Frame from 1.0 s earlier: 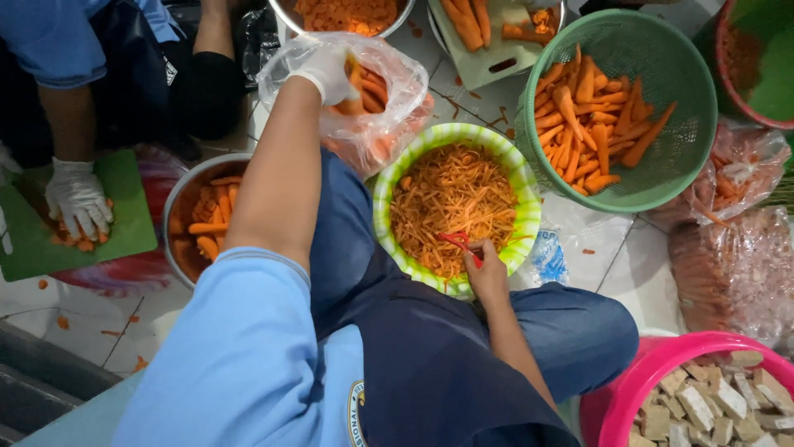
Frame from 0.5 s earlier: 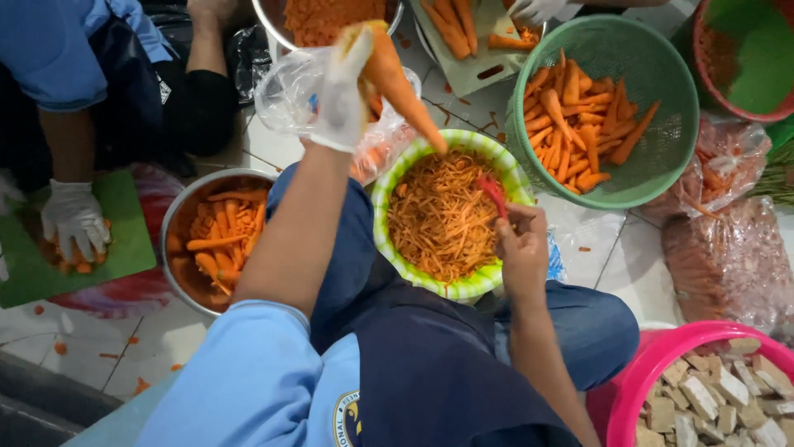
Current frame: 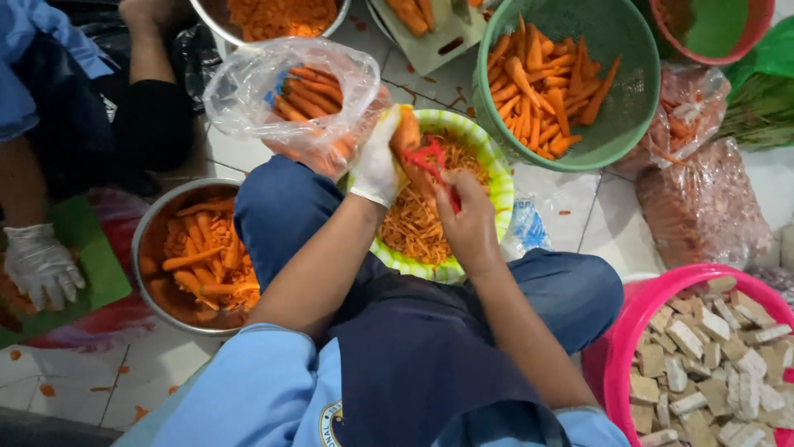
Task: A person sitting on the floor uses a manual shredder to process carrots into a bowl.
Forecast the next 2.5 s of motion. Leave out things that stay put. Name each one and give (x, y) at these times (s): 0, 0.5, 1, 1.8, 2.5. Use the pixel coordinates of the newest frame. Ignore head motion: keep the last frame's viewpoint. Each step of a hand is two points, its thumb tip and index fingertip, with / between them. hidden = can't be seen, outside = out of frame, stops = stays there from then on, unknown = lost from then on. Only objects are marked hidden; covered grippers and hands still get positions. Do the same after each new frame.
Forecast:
red hand peeler: (434, 170) (468, 241) (442, 215) (465, 222) (460, 179)
left hand: (387, 112)/(400, 110) (380, 104)/(390, 107) (378, 106)/(387, 112) (370, 102)/(395, 100) (381, 107)/(405, 100)
right hand: (438, 191)/(442, 181) (472, 253)/(478, 243) (446, 232)/(449, 222) (466, 237)/(474, 229) (464, 204)/(473, 194)

